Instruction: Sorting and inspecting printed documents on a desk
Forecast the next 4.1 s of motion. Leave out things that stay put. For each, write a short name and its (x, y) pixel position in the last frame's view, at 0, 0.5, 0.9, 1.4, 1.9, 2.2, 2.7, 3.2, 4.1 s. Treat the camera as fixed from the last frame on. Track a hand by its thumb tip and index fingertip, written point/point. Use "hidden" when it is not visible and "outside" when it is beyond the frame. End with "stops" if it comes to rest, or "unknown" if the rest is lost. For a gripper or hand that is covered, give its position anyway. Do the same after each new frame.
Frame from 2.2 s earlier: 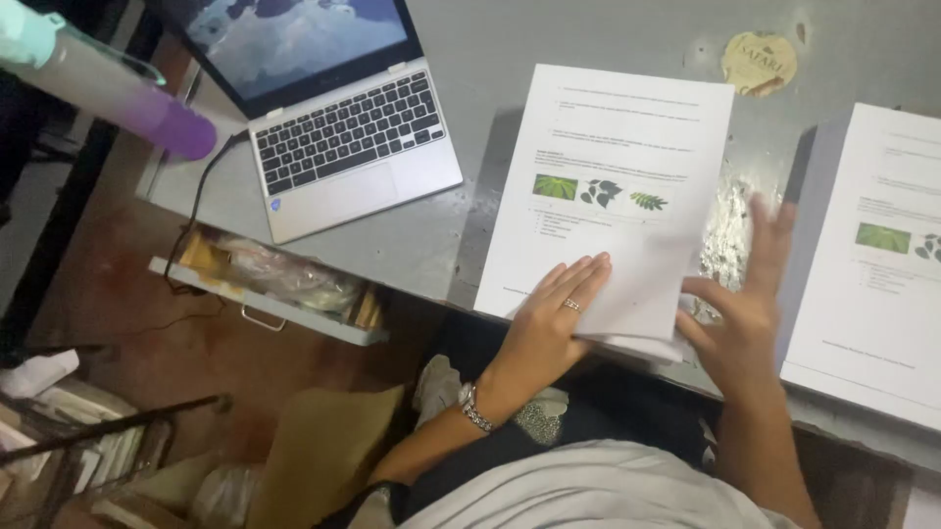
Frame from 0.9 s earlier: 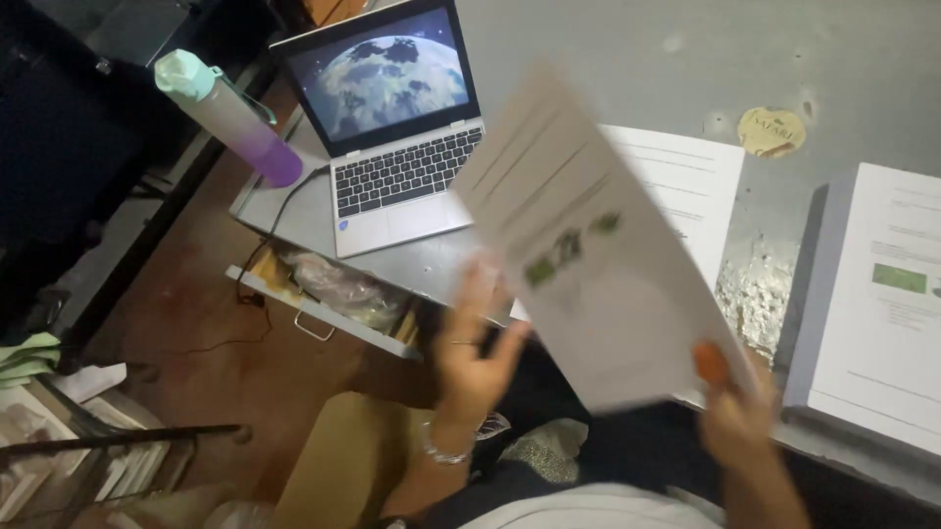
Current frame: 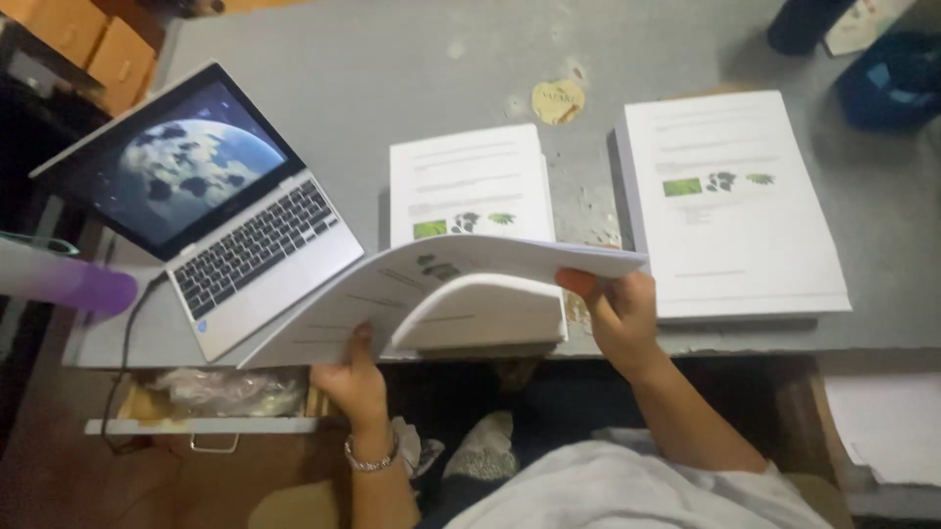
set of printed sheets with leaf pictures: (441, 279) (442, 283) (483, 329) (791, 255) (737, 190) (729, 192) (722, 196) (720, 196) (700, 206)
left hand: (370, 318)/(342, 313) (366, 325)/(340, 316) (378, 336)/(364, 327) (624, 228)/(573, 169) (630, 262)/(621, 223) (628, 260)/(628, 225) (629, 262)/(633, 225) (639, 264)/(634, 227) (630, 349)/(653, 332)
right hand: (571, 279)/(567, 268) (568, 276)/(565, 280) (665, 343)/(633, 285) (905, 358)/(905, 394) (811, 281)/(818, 309) (803, 284)/(815, 312) (797, 282)/(806, 274) (790, 285)/(800, 282) (730, 310)/(743, 288)

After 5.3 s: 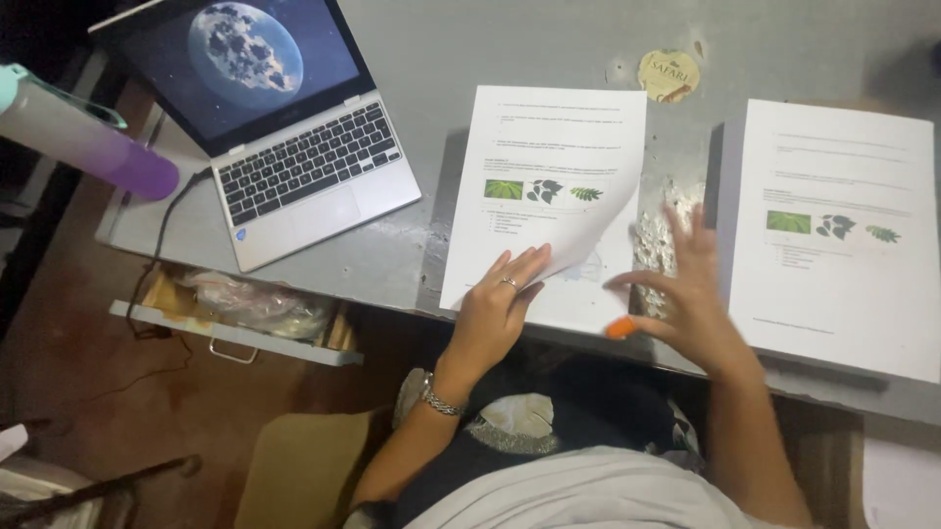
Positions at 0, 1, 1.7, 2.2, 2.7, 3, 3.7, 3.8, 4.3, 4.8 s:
left hand: (538, 287)/(552, 254) (544, 297)/(550, 246) (550, 287)/(551, 247) (523, 288)/(548, 246) (538, 286)/(547, 245) (532, 288)/(546, 241) (536, 280)/(548, 246) (538, 280)/(547, 245) (546, 284)/(554, 250) (500, 288)/(544, 242)
right hand: (608, 336)/(614, 289) (585, 300)/(594, 260) (611, 338)/(611, 281) (609, 331)/(610, 278) (594, 336)/(601, 282) (595, 312)/(618, 267) (626, 306)/(627, 255) (620, 343)/(620, 258) (657, 258)/(679, 200) (521, 288)/(522, 277)

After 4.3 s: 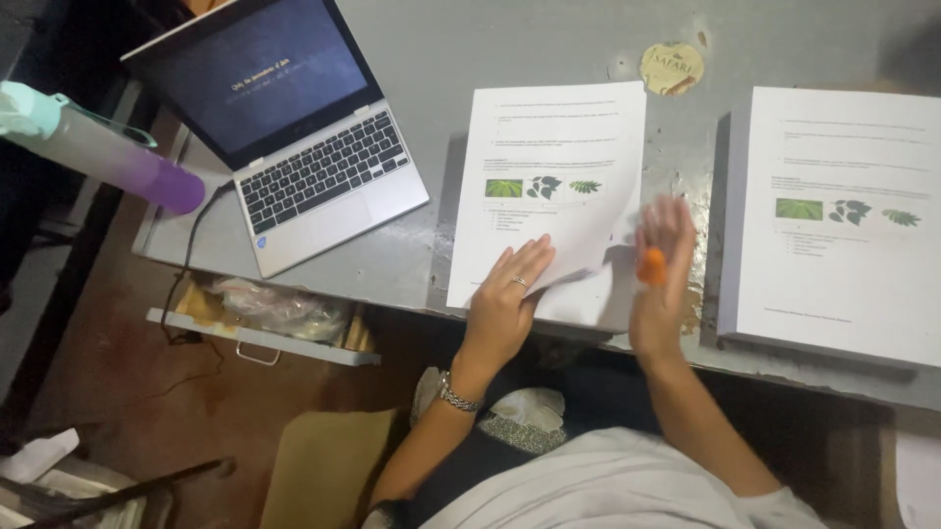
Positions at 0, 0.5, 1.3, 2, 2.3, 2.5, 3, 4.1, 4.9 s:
set of printed sheets with leaf pictures: (545, 195) (544, 188) (593, 272) (587, 253) (574, 253) (550, 273) (590, 391) outside (873, 181)
left hand: (548, 282)/(555, 249) (498, 286)/(543, 241) (424, 305)/(425, 339) (461, 278)/(435, 255) (457, 282)/(431, 267) (421, 288)/(411, 271) (435, 334)/(421, 340) (772, 293)/(787, 249) (735, 267)/(736, 223)
right hand: (651, 252)/(676, 195) (527, 287)/(529, 277) (745, 313)/(763, 302) (681, 265)/(692, 250) (649, 281)/(677, 250) (657, 326)/(674, 275) (709, 462)/(680, 414) outside (903, 295)/(904, 324)

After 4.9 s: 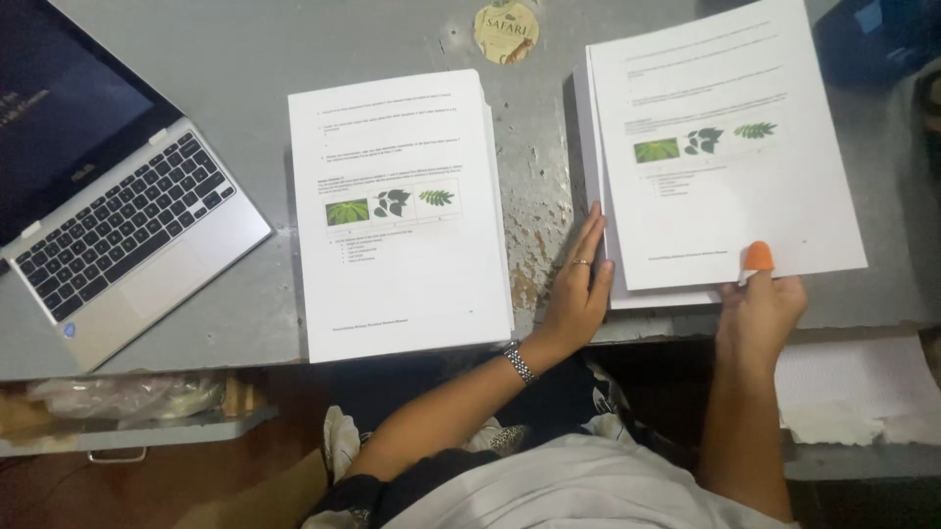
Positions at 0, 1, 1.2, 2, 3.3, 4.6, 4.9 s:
set of printed sheets with leaf pictures: (716, 148) (702, 159) (700, 162) (700, 174) stops
left hand: (609, 262)/(602, 215) (610, 261)/(600, 208) (616, 263)/(603, 212) (613, 264)/(602, 211) (419, 324)/(407, 277) (382, 352)/(403, 283) (428, 342)/(409, 281)
right hand: (757, 248)/(762, 275) (746, 250)/(748, 239) (741, 253)/(746, 246) (918, 285)/(824, 239) (500, 363)/(500, 304) (480, 346)/(485, 299) (469, 322)/(464, 282)

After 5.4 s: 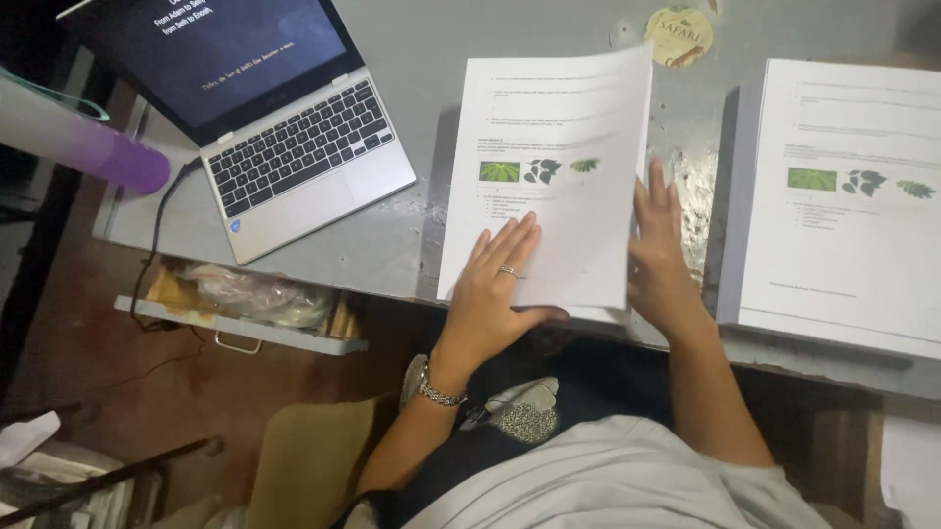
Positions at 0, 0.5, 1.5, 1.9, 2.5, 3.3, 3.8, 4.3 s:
set of printed sheets with leaf pictures: (544, 179) (543, 177) (545, 175) (529, 159) (543, 275) (519, 237) (593, 314) outside
left hand: (562, 307)/(543, 230) (574, 321)/(538, 227) (525, 277)/(539, 228) (478, 312)/(458, 224) (377, 312)/(383, 310) (425, 257)/(393, 244) (461, 284)/(451, 273) (762, 230)/(773, 175)
right hand: (568, 282)/(584, 236) (573, 269)/(584, 232) (540, 307)/(559, 238) (600, 284)/(593, 255) (712, 320)/(709, 280) (643, 267)/(655, 242) (778, 376)/(746, 344) outside

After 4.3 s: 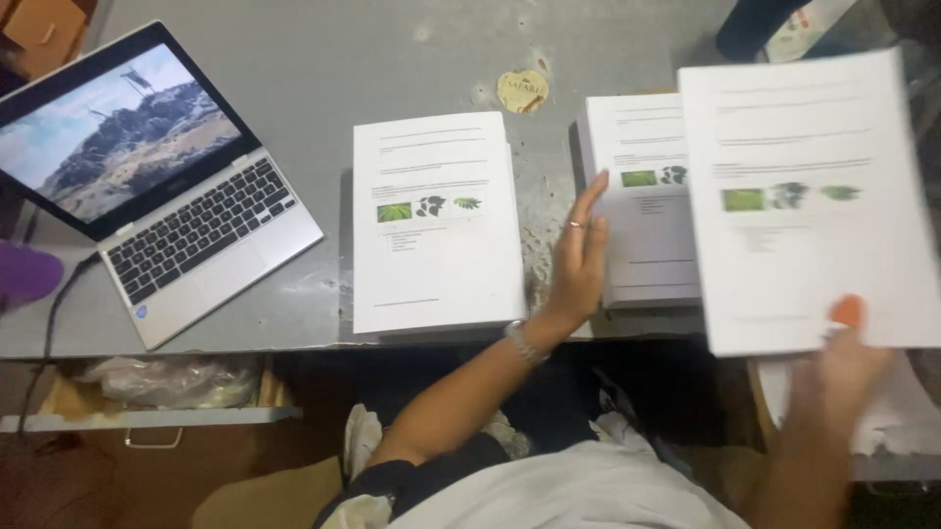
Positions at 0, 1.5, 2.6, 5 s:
set of printed sheets with leaf pictures: (801, 203) (683, 192) stops
left hand: (597, 219)/(600, 180) (604, 235)/(601, 197) (577, 188)/(572, 162) (483, 260)/(482, 234)
right hand: (852, 304)/(844, 307) (729, 252)/(737, 248) (815, 151)/(754, 129) unknown

